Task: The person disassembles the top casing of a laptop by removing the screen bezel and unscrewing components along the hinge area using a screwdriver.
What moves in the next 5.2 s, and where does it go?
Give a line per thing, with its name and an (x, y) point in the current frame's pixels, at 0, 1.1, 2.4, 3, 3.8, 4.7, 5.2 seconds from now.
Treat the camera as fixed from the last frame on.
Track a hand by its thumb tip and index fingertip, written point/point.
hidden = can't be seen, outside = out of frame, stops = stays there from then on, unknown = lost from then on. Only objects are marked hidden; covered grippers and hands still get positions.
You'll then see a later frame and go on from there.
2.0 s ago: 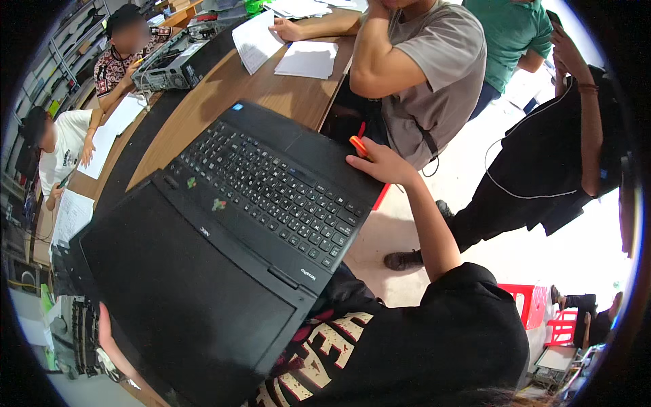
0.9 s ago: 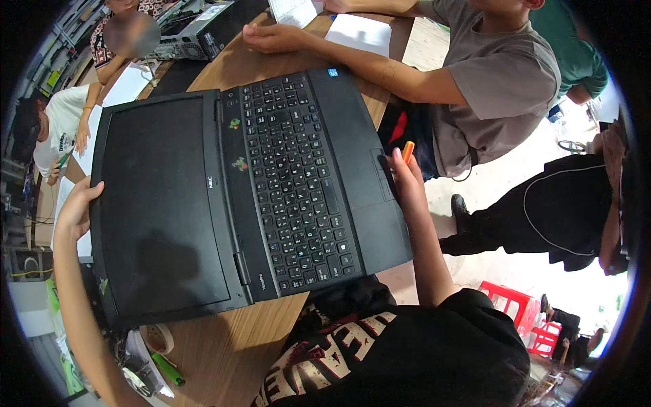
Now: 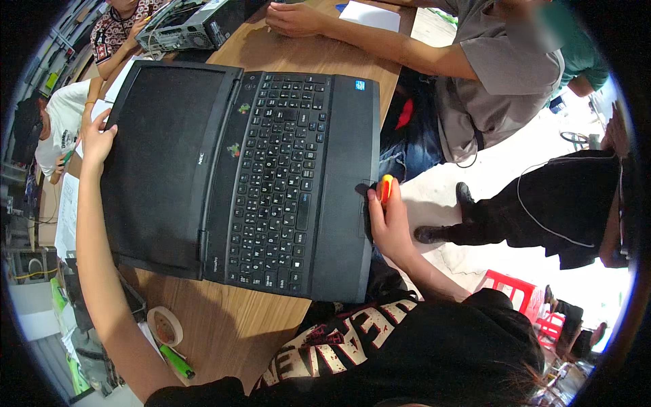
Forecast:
black NEC laptop: (249, 180) (231, 197) (225, 209) stops
orange-handled screwdriver: (386, 189) (370, 150) (140, 223) (194, 184) (196, 175) (200, 179) (204, 175)
black plastic screen bezel: (201, 159) (159, 178) hidden hidden hidden hidden hidden
left hand: (112, 129)/(109, 111) (169, 197)/(155, 171) (62, 190)/(61, 199) (75, 198)/(74, 201) (77, 195)/(76, 199) (77, 186)/(74, 189) (85, 174)/(80, 178)
right hand: (370, 192)/(380, 191) (351, 154)/(366, 152) (137, 234)/(134, 221) (200, 188)/(188, 179) (197, 178)/(196, 176) (199, 179)/(196, 179) (202, 176)/(198, 176)

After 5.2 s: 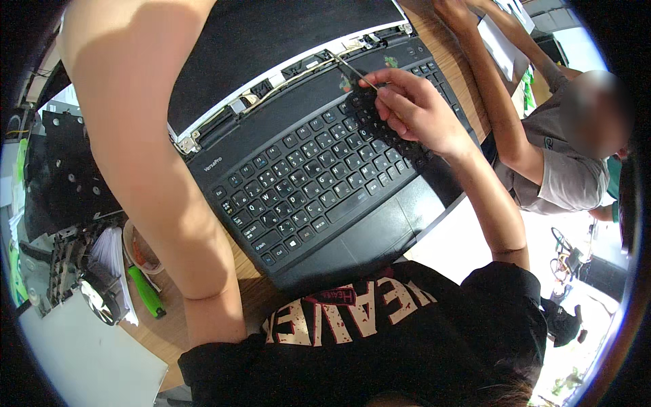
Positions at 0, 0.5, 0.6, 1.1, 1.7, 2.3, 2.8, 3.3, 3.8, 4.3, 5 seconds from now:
orange-handled screwdriver: (377, 91) (364, 75) (362, 76) (363, 72) (443, 55) (456, 41) (444, 52) (449, 57) (376, 202) (299, 157) (319, 76)
black plastic screen bezel: hidden hidden hidden hidden outside outside outside (163, 6) (315, 50) (315, 50) hidden
left hand: outside outside outside outside outside outside outside outside (175, 207)/(162, 177) (205, 249)/(198, 233) (225, 163)/(229, 143)
right hand: (379, 91)/(360, 86) (368, 80)/(371, 74) (365, 79)/(367, 74) (366, 76)/(366, 74) (444, 59)/(438, 50) (457, 42)/(458, 38) (446, 53)/(441, 48) (442, 61)/(432, 43) (379, 203)/(359, 197) (308, 160)/(281, 151) (320, 91)/(303, 65)

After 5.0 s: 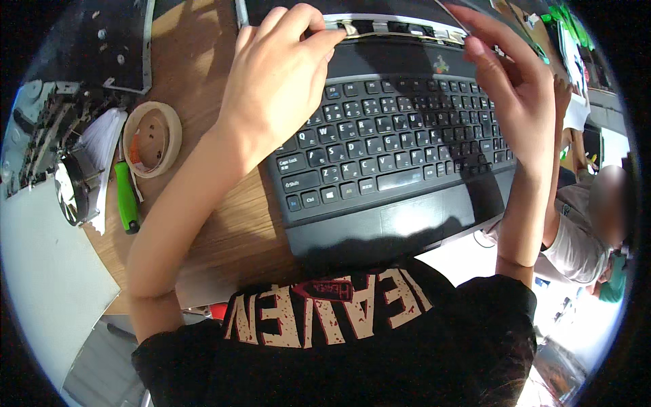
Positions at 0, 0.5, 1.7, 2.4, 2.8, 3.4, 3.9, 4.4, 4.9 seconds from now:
orange-handled screwdriver: (468, 33) (485, 28) (444, 77) (402, 80) (400, 83) (381, 62) (383, 77) (395, 83) (362, 54)
black plastic screen bezel: hidden hidden hidden hidden hidden hidden hidden (385, 1) outside
left hand: (323, 55)/(339, 39) (346, 36)/(350, 30) unknown
right hand: (467, 42)/(454, 17) (485, 33)/(470, 15) (446, 89)/(424, 51) (408, 96)/(382, 52) (402, 94)/(378, 50) (392, 84)/(372, 47) (388, 91)/(377, 63) (393, 88)/(381, 54) (383, 103)/(361, 61)

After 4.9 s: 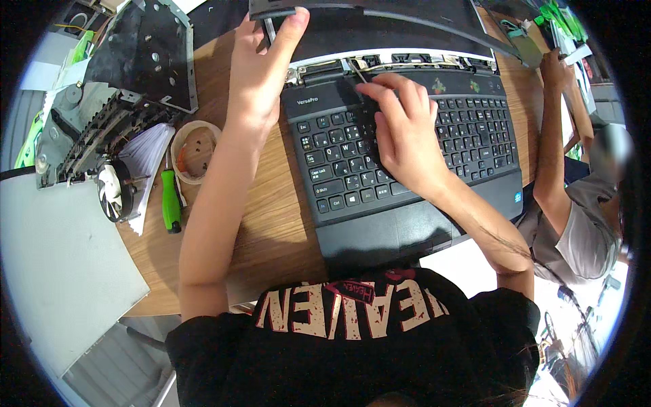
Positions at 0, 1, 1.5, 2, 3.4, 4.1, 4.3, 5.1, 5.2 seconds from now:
orange-handled screwdriver: (368, 85) (377, 89) (384, 87) (395, 86) (479, 92) (482, 90) (483, 90) (489, 94) (486, 94)
black plastic screen bezel: (392, 15) (391, 2) (398, 6) (441, 38) (435, 13) (450, 35) (437, 34) (460, 29) (457, 26)
left hand: (276, 14)/(302, 29) outside/(306, 7) outside/(310, 7) (344, 17)/(305, 8) outside (445, 53)/(442, 17) (450, 58)/(452, 26) (456, 54)/(461, 25) (454, 56)/(459, 26)
right hand: (387, 121)/(368, 90) (382, 96)/(374, 95) (387, 90)/(376, 96) (402, 88)/(391, 92) (484, 99)/(479, 91) (489, 94)/(477, 93) (490, 94)/(477, 93) (496, 99)/(484, 95) (494, 99)/(483, 96)

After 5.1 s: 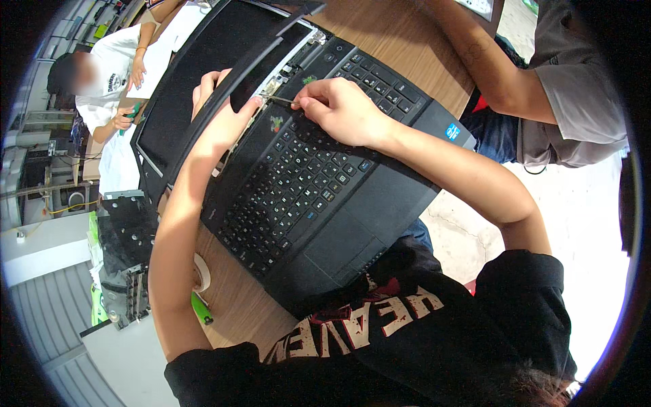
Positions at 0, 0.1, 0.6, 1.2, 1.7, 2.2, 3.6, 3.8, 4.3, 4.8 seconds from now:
orange-handled screwdriver: (295, 104) (293, 107) (293, 104) (295, 97) (283, 106) outside outside outside outside (318, 281)
black plastic screen bezel: (234, 77) (231, 78) (214, 60) outside outside (244, 52) (254, 116) (254, 121) (241, 124) (241, 124)
left hand: (253, 99)/(233, 72) (254, 102)/(234, 74) (256, 106)/(240, 66) outside outside (213, 27)/(276, 42) (339, 9)/(325, 19) (336, 15)/(320, 25) (192, 136)/(164, 80) (169, 317)/(186, 249)
right hand: (302, 102)/(298, 106) (301, 104)/(298, 108) (301, 104)/(297, 104) (305, 103)/(297, 94) (296, 112)/(287, 103) outside outside outside outside (291, 293)/(287, 228)

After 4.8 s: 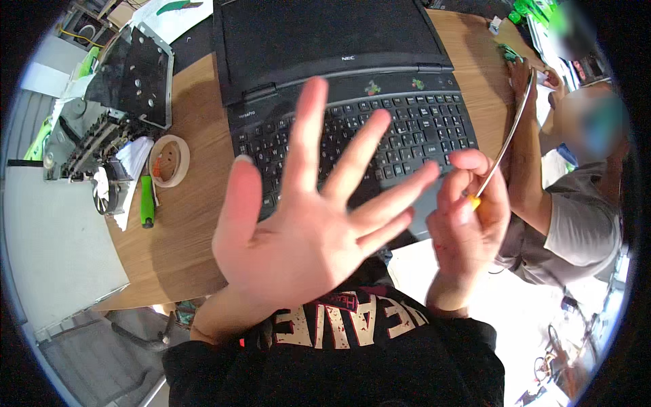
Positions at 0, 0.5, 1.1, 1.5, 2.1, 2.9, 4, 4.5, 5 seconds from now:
orange-handled screwdriver: (478, 195) (396, 281) (372, 234) (480, 176) (461, 175) (505, 110) (427, 16) outside hidden
black plastic screen bezel: (348, 58) (348, 58) (348, 58) (348, 58) (345, 52) (345, 53) (348, 34) (330, 0) outside
right hand: (448, 197)/(452, 147) (354, 288)/(379, 242) (344, 240)/(358, 191) (468, 164)/(468, 148) (443, 163)/(444, 156) (489, 99)/(480, 102) (402, 35)/(414, 23) (411, 4)/outside outside

